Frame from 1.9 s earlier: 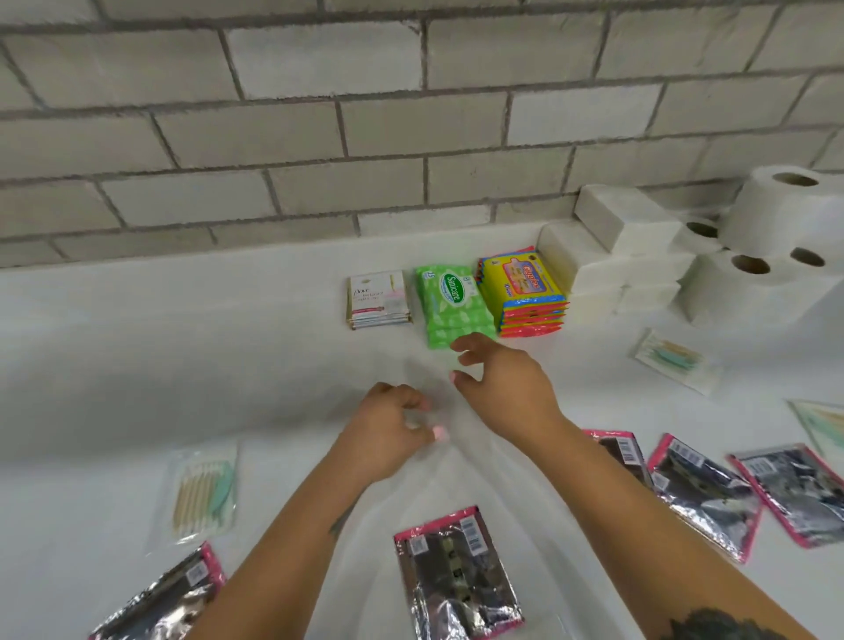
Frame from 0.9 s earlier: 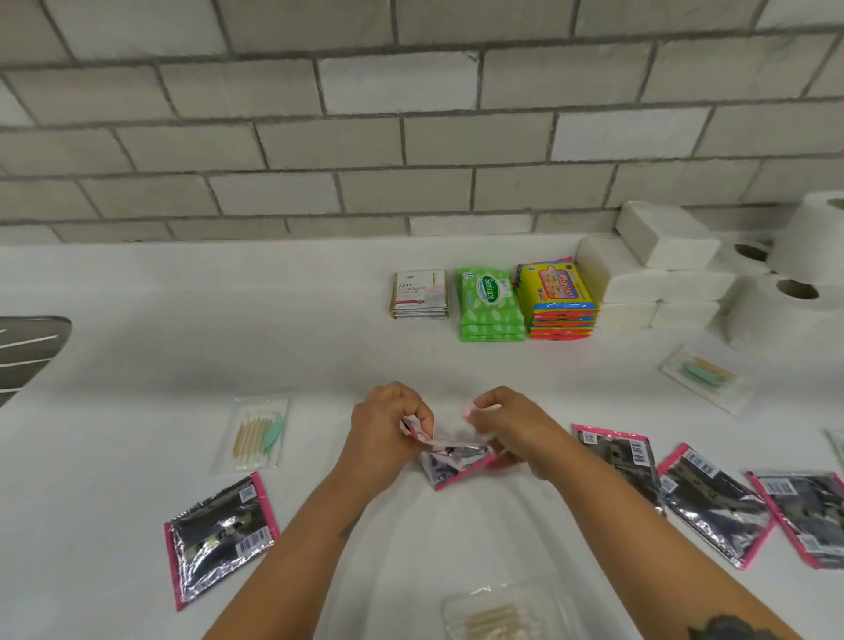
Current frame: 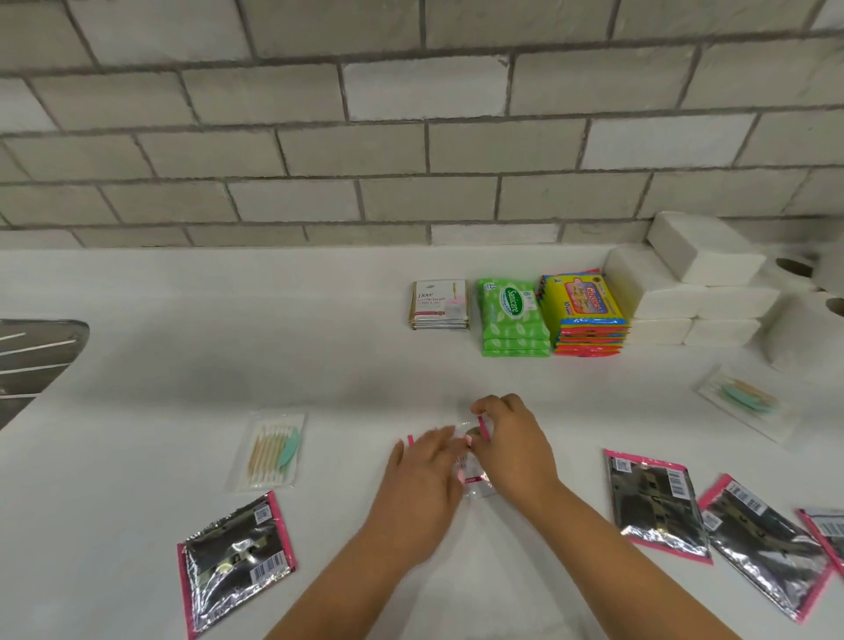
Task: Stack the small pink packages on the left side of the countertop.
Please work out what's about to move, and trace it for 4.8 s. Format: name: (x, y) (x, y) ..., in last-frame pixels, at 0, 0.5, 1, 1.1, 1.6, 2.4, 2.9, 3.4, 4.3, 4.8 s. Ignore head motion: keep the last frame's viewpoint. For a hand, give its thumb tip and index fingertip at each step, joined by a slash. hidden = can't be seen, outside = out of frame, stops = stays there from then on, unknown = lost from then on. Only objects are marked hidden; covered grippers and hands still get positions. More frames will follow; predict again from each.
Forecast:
pink-edged Dove sachet: (459, 458) (393, 387) (376, 327) (377, 322) (378, 310) stops
pink-edged Dove sachet: (236, 561) (236, 561) (236, 561) (236, 561) (236, 561) (236, 561) (236, 561) (236, 561) (316, 466) (326, 396)
left hand: (454, 469)/(467, 435) (376, 439)/(389, 398) (368, 338)/(375, 314) (370, 333)/(376, 311) (374, 321)/(376, 301) (376, 318)/(378, 295) (333, 337)/(338, 306) (253, 488)/(243, 472) (305, 478)/(292, 474) (266, 373)/(306, 390)
right hand: (470, 430)/(469, 405) (418, 404)/(409, 404) (380, 357)/(387, 359) (383, 340)/(384, 328) (385, 329)/(387, 310) (386, 326)/(389, 307) (371, 350)/(365, 324) (312, 418)/(308, 399) (308, 439)/(308, 486) (337, 398)/(331, 379)

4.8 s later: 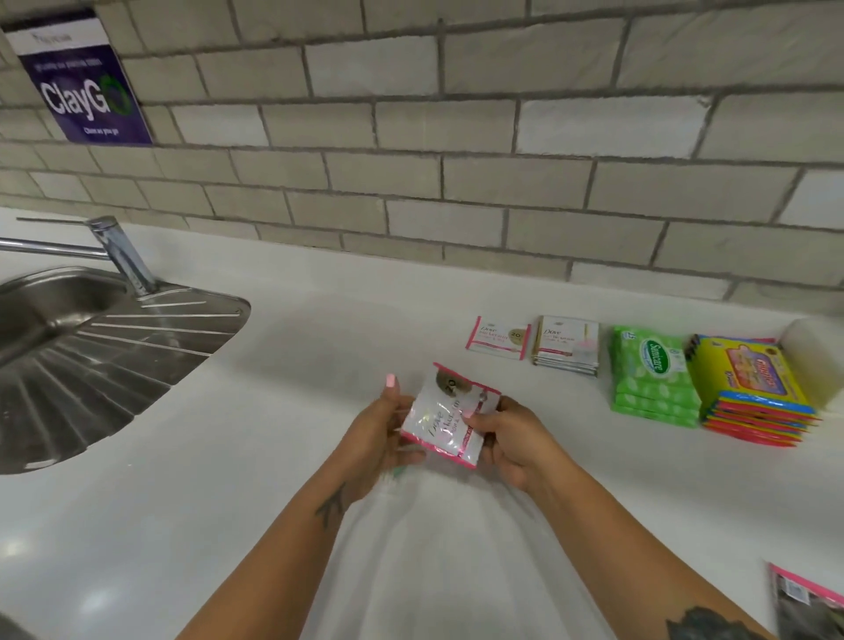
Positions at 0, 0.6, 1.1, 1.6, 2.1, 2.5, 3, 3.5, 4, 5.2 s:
pink-edged Dove sachet: (450, 416) (488, 334) (497, 336) stops
pink-edged Dove sachet: (808, 607) (808, 607) (808, 607) (808, 607) (808, 607) (808, 607) (808, 607) outside (817, 635) (731, 489)
left hand: (402, 381)/(432, 406) (470, 331)/(474, 335) (480, 329)/(471, 325) (478, 330)/(469, 321) (477, 321)/(465, 312) (515, 322)/(511, 306) (686, 438)/(676, 404) outside outside (726, 504)/(699, 477)
right hand: (460, 420)/(456, 400) (510, 367)/(497, 328) (528, 352)/(518, 346) (507, 350)/(519, 348) (505, 345)/(511, 326) (548, 354)/(556, 314) (742, 477)/(766, 424) outside outside (783, 545)/(831, 472)

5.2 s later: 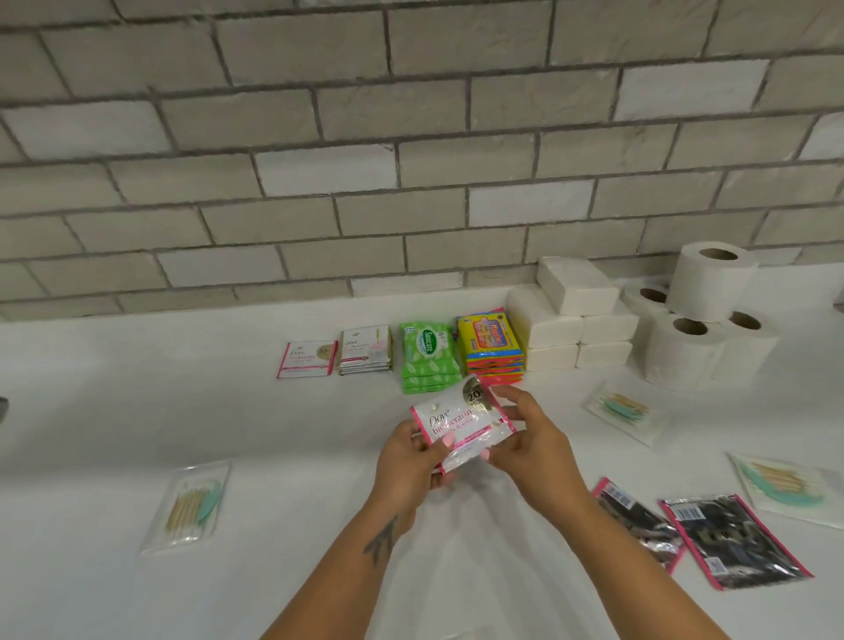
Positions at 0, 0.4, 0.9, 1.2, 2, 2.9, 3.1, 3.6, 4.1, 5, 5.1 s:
pink-edged Dove sachet: (462, 424) (349, 379) (304, 349) (310, 355) stops
pink-edged Dove sachet: (642, 525) (642, 525) (642, 525) (642, 525) (642, 525) (642, 525) (642, 525) (626, 534) (625, 524) (576, 477) (569, 475)
pink-edged Dove sachet: (733, 540) (733, 540) (733, 540) (733, 540) (733, 540) (733, 540) (733, 540) (733, 540) (733, 540) (713, 541) (714, 539)
left hand: (452, 435)/(441, 423) (335, 386)/(333, 379) (286, 343)/(275, 331) (288, 353)/(289, 340) (288, 355)/(288, 345) (388, 370)/(388, 356) (457, 394)/(455, 373) (627, 500)/(586, 458) (633, 520)/(594, 477) (548, 475)/(572, 463) (536, 473)/(566, 475)
right hand: (480, 449)/(486, 389) (384, 402)/(366, 381) (335, 380)/(316, 368) (344, 389)/(325, 378) (325, 367)/(317, 353) (408, 405)/(414, 372) (478, 421)/(483, 387) (662, 447)/(674, 412) (747, 484)/(760, 452) (718, 538)/(759, 539) (727, 536)/(751, 537)

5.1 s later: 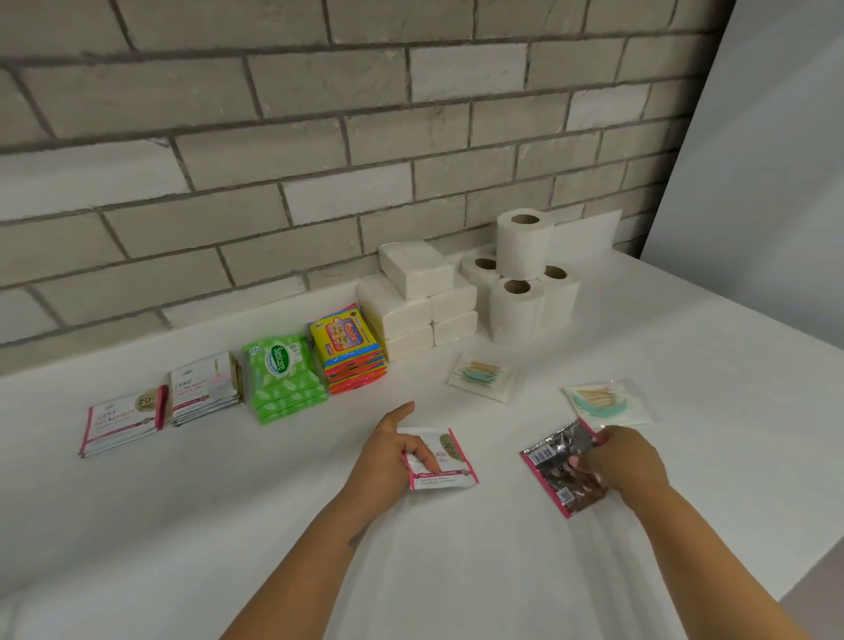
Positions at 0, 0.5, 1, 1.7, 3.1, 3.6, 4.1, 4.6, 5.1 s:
pink-edged Dove sachet: (439, 459) (439, 460) (423, 470) (416, 434) (166, 425) (100, 415) (119, 418) hidden hidden
pink-edged Dove sachet: (566, 466) (521, 423) (462, 446) (418, 429) (172, 418) (109, 408) (126, 412) stops
left hand: (412, 466)/(439, 458) (414, 460)/(423, 438) (418, 439)/(425, 426) (408, 424)/(398, 402) (169, 441)/(181, 414) (91, 426)/(106, 413) (111, 424)/(90, 411) (104, 422)/(117, 389) (98, 423)/(106, 388)
right hand: (572, 461)/(588, 455) (529, 420)/(525, 409) (493, 454)/(466, 453) (447, 416)/(451, 387) (229, 443)/(189, 421) (168, 432)/(132, 425) (188, 439)/(158, 433) (152, 410)/(138, 387) (143, 412)/(132, 386)

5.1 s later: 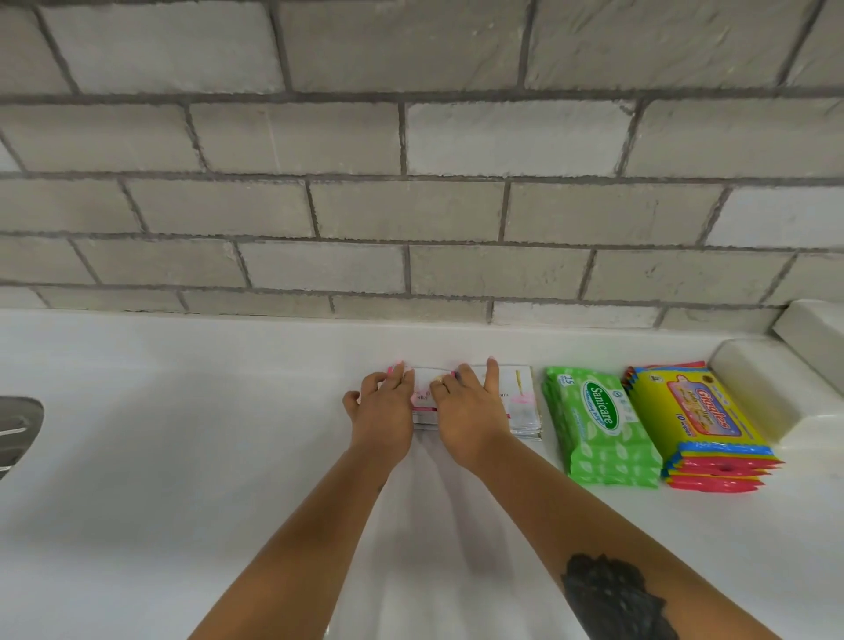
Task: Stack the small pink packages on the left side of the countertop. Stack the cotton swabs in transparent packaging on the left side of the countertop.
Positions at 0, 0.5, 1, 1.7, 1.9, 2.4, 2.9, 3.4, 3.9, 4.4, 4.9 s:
clear packet of cotton swabs: outside outside outside (334, 535) (336, 480) (340, 413) (343, 408) (340, 415) stops
left hand: (399, 397)/(409, 361) (377, 433)/(386, 396) (303, 637)/(263, 564) (353, 533)/(340, 481) (341, 476)/(345, 443) (343, 417)/(342, 392) (346, 415)/(337, 385) (440, 466)/(438, 432) (806, 593)/(791, 532) outside outside
right hand: (443, 405)/(435, 369) (452, 451)/(442, 395) (397, 582)/(383, 512) (366, 548)/(339, 508) (348, 497)/(342, 485) (367, 478)/(356, 457) (372, 503)/(364, 461) (469, 542)/(483, 455) outside outside outside

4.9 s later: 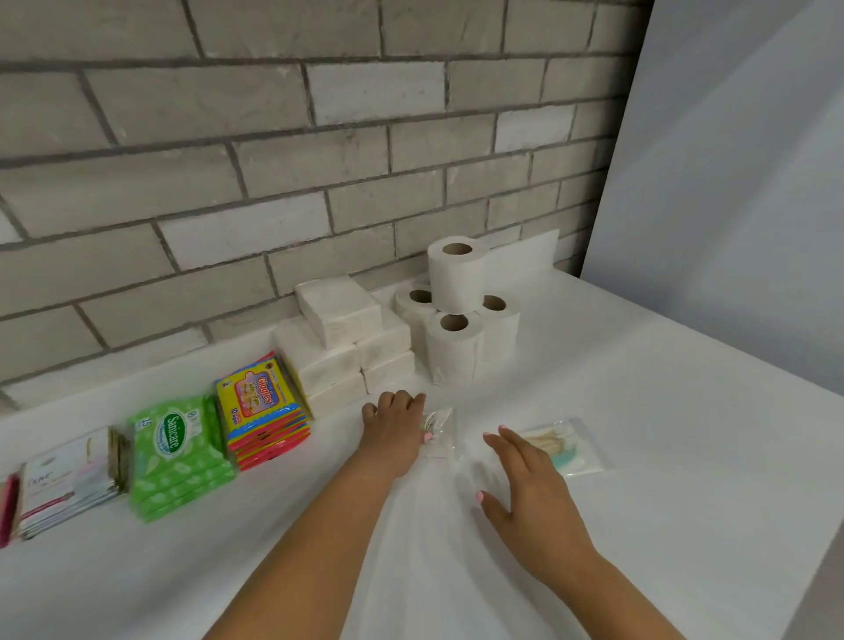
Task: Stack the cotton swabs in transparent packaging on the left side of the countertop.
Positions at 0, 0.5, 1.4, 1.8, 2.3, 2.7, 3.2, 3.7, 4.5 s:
clear packet of cotton swabs: (433, 430) (428, 439) (322, 496) (192, 530) (63, 576) (4, 603) outside outside outside
clear packet of cotton swabs: (561, 447) (557, 445) (325, 491) (192, 523) (57, 573) outside outside outside outside
left hand: (427, 426)/(421, 389) (427, 437)/(413, 421) (312, 475)/(304, 423) (199, 505)/(213, 487) (79, 586)/(74, 554) (51, 611)/(23, 583) outside outside outside
right hand: (473, 489)/(481, 429) (506, 453)/(525, 431) (381, 489)/(352, 438) (206, 578)/(169, 531) (116, 580)/(106, 548) (61, 609)/(59, 550) outside outside outside

